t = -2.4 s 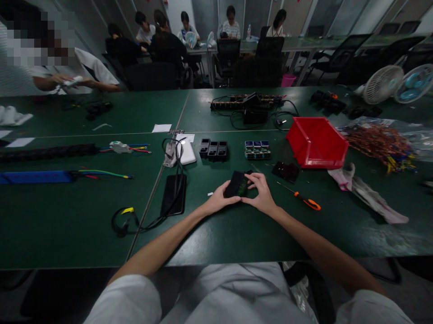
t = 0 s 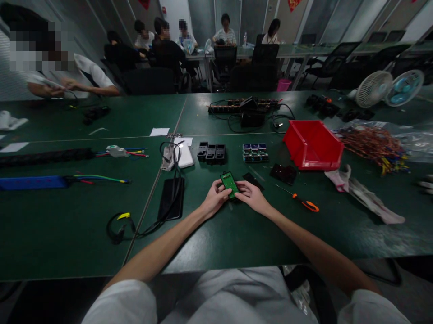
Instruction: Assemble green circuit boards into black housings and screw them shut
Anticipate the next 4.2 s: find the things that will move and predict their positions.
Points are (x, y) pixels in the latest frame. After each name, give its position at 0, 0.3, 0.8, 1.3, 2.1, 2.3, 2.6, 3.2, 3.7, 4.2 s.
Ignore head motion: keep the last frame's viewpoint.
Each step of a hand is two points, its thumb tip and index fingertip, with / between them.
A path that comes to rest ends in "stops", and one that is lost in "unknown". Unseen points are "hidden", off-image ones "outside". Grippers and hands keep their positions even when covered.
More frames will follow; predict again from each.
black plastic housing: (229, 185) (234, 187) (236, 189) stops
green circuit board: (230, 185) (234, 187) (236, 191) stops
left hand: (231, 190)/(226, 181) (229, 188)/(227, 177) (232, 192)/(233, 181) (233, 192)/(233, 180) (235, 194)/(235, 183) (236, 196)/(235, 183) (237, 198)/(236, 184) (236, 196)/(237, 185) (234, 194)/(236, 184) (232, 190)/(234, 184)
right hand: (236, 195)/(235, 184) (244, 186)/(243, 180) (243, 187)/(242, 181) (244, 188)/(243, 182) (244, 188)/(243, 184) (244, 188)/(243, 184) (244, 189)/(243, 184) (243, 189)/(243, 185) (244, 189)/(242, 184) (247, 186)/(241, 183)

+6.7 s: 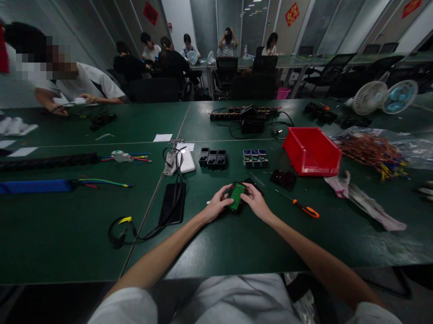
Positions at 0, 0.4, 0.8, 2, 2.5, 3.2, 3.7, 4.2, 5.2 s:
green circuit board: (237, 196) (238, 197) (237, 196) (228, 191) (233, 188) (234, 195) (238, 197) hidden hidden
flat black housing cover: (252, 184) (252, 184) (252, 184) (252, 186) (253, 184) (247, 186) (247, 185) (240, 195) (238, 196)
left hand: (235, 201)/(235, 185) (236, 200)/(235, 187) (236, 199)/(235, 187) (226, 188)/(231, 183) (228, 192)/(225, 178) (237, 202)/(232, 189) (239, 206)/(238, 192) stops
right hand: (241, 195)/(240, 185) (241, 195)/(241, 185) (242, 194)/(240, 184) (251, 193)/(254, 181) (258, 188)/(255, 182) (248, 191)/(247, 181) (248, 190)/(248, 179) (242, 200)/(238, 192) (244, 201)/(241, 196)

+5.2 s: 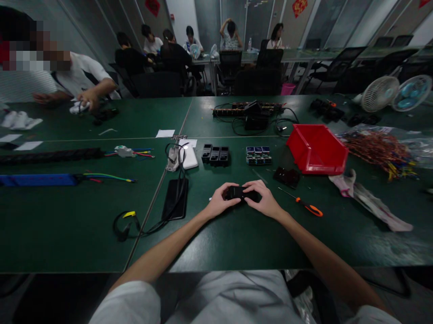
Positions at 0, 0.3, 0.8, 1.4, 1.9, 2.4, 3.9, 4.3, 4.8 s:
flat black housing cover: (244, 193) (244, 194) (243, 193) (243, 194) (240, 192) (238, 189) (243, 184) stops
left hand: (241, 201)/(239, 186) (241, 202)/(239, 187) (241, 202)/(238, 188) (241, 202)/(239, 187) (240, 200)/(237, 187) (239, 197)/(234, 184) (234, 191)/(236, 184) (234, 191)/(236, 184) (236, 193)/(236, 183)
right hand: (247, 199)/(244, 193) (247, 198)/(245, 193) (247, 200)/(244, 195) (247, 200)/(244, 195) (247, 198)/(244, 192) (252, 186)/(249, 180) (252, 186)/(251, 180) (255, 185)/(251, 180) (255, 184)/(252, 180)

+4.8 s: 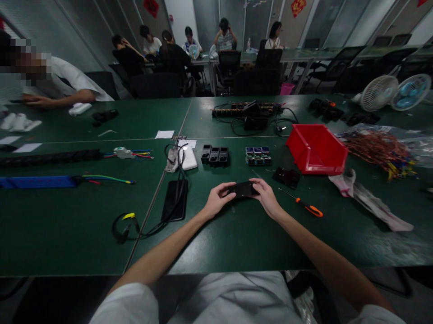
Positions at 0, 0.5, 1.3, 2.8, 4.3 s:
black plastic housing: (242, 191) (242, 190) (241, 190) (231, 189) (222, 185)
flat black housing cover: (243, 187) (243, 188) (242, 188) (233, 186) (225, 183)
orange and black screwdriver: (306, 207) (306, 207) (306, 207) (296, 197) (256, 190)
left hand: (236, 195)/(236, 184) (235, 194)/(235, 183) (237, 197)/(236, 184) (235, 196)/(228, 176) (230, 189)/(220, 173)
right hand: (254, 184)/(251, 181) (254, 184)/(251, 181) (252, 188)/(251, 178) (282, 192)/(282, 190) (253, 193)/(251, 189)

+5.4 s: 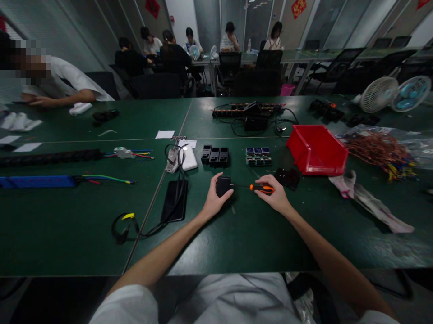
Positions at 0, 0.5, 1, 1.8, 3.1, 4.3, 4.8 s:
left hand: (231, 191)/(222, 174) (228, 188)/(221, 175) (229, 189)/(222, 175) (229, 190)/(222, 176) (229, 189)/(222, 179) (229, 191)/(226, 181) (227, 193)/(229, 184)

